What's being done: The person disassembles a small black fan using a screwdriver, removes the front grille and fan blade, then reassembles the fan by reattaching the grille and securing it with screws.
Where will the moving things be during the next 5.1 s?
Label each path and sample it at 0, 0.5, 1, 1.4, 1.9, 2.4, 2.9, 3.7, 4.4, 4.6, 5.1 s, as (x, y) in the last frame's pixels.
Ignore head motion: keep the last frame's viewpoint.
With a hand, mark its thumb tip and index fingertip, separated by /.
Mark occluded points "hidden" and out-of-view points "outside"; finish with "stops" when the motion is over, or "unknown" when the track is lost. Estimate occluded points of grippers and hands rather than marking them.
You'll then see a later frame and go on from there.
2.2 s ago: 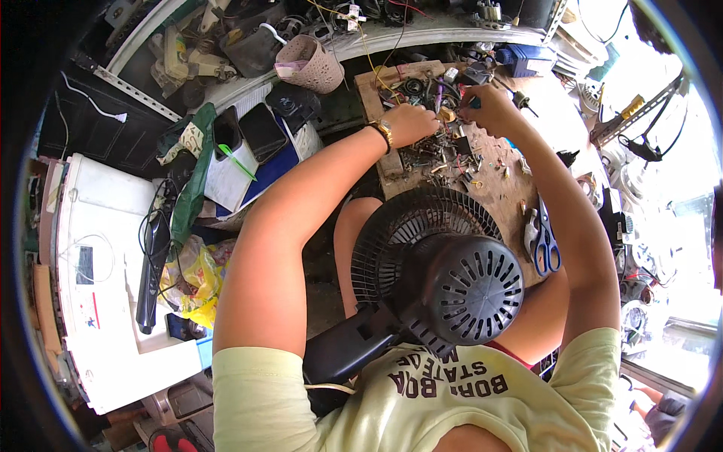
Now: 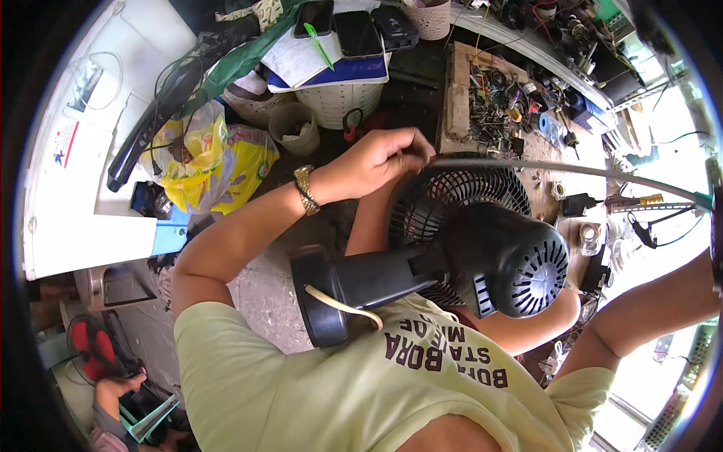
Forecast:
small black fan: (452, 249) (468, 238) (473, 234) (479, 230) (475, 226) (460, 221) (452, 235) (408, 252) (427, 217) (421, 208) (436, 206)
long blue-handled screwdriver: hidden hidden hidden (489, 253) (480, 276) (478, 271) (529, 374) (579, 340) (601, 321) (613, 327) (646, 341)
left hand: (425, 165)/(425, 161) (402, 204)/(406, 198) (404, 199)/(407, 193) (401, 197)/(409, 190) (408, 193)/(413, 183) (406, 204)/(407, 170) (407, 203)/(411, 183) (403, 198)/(413, 184) (398, 189)/(406, 173) (392, 189)/(404, 171) (407, 199)/(416, 191)

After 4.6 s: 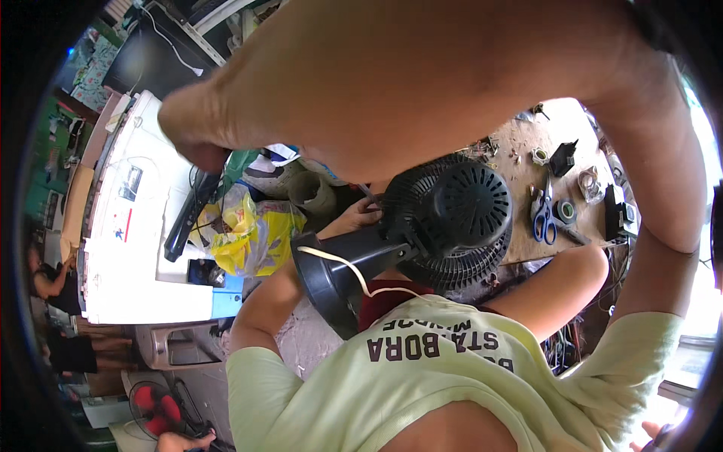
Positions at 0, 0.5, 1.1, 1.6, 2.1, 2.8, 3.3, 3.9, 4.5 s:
small black fan: (432, 228) (436, 222) (452, 216) (444, 201) (446, 202) (450, 198) (453, 200) (445, 199) (446, 197)
long blue-handled screwdriver: (374, 164) (366, 147) (491, 184) (534, 291) (544, 274) (549, 268) (546, 270) (540, 278) (541, 271)
left hand: (385, 214)/(393, 198) (389, 213)/(401, 208) (389, 197)/(401, 183) (384, 188)/(374, 152) (400, 199)/(368, 149) (412, 190)/(381, 143) (416, 190)/(381, 143) (408, 190)/(376, 149) (406, 189)/(374, 149)
right hand: (298, 144)/(234, 118) (399, 116)/(356, 95) (576, 256)/(584, 222) (579, 388)/(602, 373) (611, 359)/(633, 312) (603, 330)/(607, 314) (615, 315)/(604, 303) (604, 356)/(629, 337) (623, 354)/(652, 317)

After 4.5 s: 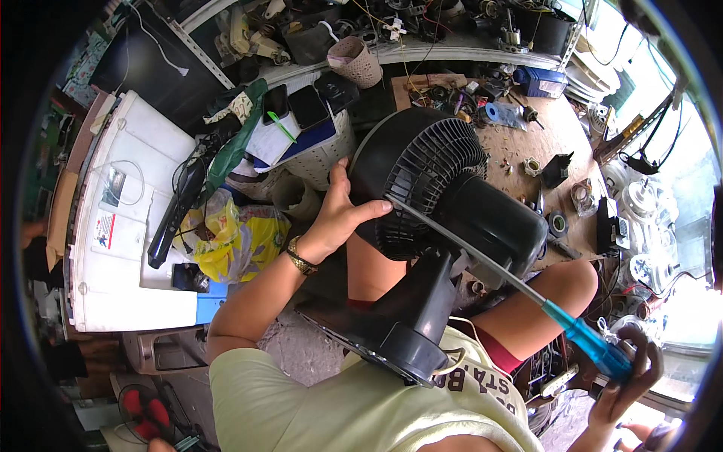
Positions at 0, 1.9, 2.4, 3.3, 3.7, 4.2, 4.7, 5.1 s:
small black fan: (432, 212) hidden (423, 214) (412, 210) (407, 213) (388, 199) (396, 196) (418, 207)
long blue-handled screwdriver: (531, 294) (523, 308) (522, 299) (564, 303) (648, 270) (574, 233) (541, 186) (558, 238)
right hand: (611, 384)/(644, 344) (599, 399)/(623, 368) (588, 364)/(603, 347) (640, 378)/(663, 343) (632, 334)/(637, 323) (585, 299)/(590, 286) (554, 240)/(562, 223) (445, 280)/(430, 257)

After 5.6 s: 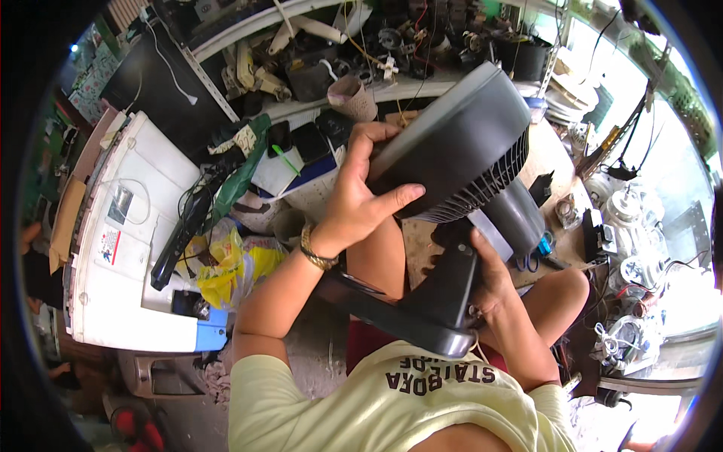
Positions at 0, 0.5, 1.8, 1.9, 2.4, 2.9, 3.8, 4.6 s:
small black fan: (465, 186) (507, 187) (521, 205) (519, 205) (502, 186) (507, 203) (498, 201) (498, 205)
gray spiral front fan grille: (432, 119) (464, 111) (463, 157) (455, 155) (335, 114) (297, 113) (347, 125) (423, 162)
left hand: (419, 187)/(401, 136) (424, 215)/(421, 176) (422, 266)/(414, 210) (418, 257)/(410, 201) (246, 191)/(279, 135) (193, 220)/(224, 145) (244, 242)/(267, 180) (376, 296)/(373, 218)
right hand: (474, 230)/(441, 233) (498, 231)/(468, 222) (491, 251)/(483, 226) (490, 252)/(482, 226) (501, 252)/(496, 225) (501, 255)/(497, 227) (490, 252)/(488, 223) (490, 258)/(491, 228)

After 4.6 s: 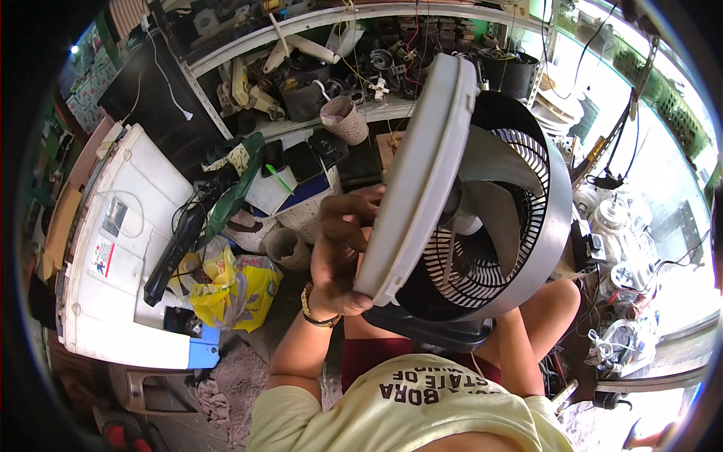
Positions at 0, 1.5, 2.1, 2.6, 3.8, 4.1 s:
small black fan: (486, 220) (403, 220) (352, 264) (366, 269) (370, 284) (373, 280)
left hand: (374, 310)/(368, 236) (266, 178)/(316, 173) (286, 248)/(310, 228) (298, 240)/(322, 217) (292, 233)/(312, 221) (330, 220)/(338, 201)
right hand: (480, 272)/(479, 243) (439, 315)/(446, 283) (404, 353)/(411, 285) (444, 239)/(447, 192) (416, 215)/(408, 217) (417, 216)/(412, 219)

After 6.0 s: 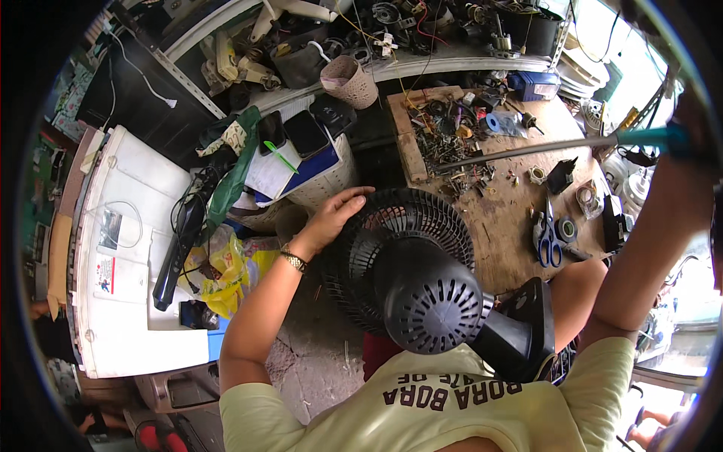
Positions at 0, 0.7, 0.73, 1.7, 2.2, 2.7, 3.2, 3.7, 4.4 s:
small black fan: (412, 273) (407, 277) (407, 276) (418, 264) (424, 262) (425, 259) (423, 258) (420, 255) (407, 267)
long blue-handled screwdriver: hidden (536, 190) (533, 188) (462, 139) (497, 122) (520, 114) (507, 119) (490, 120) (510, 108)
left hand: (362, 199)/(374, 194) (357, 209)/(369, 196) (358, 209)/(369, 196) (372, 193)/(384, 191) (387, 184)/(396, 186) (391, 179)/(398, 184) (392, 178)/(400, 183) (392, 181)/(398, 187) (504, 138)/(514, 135)

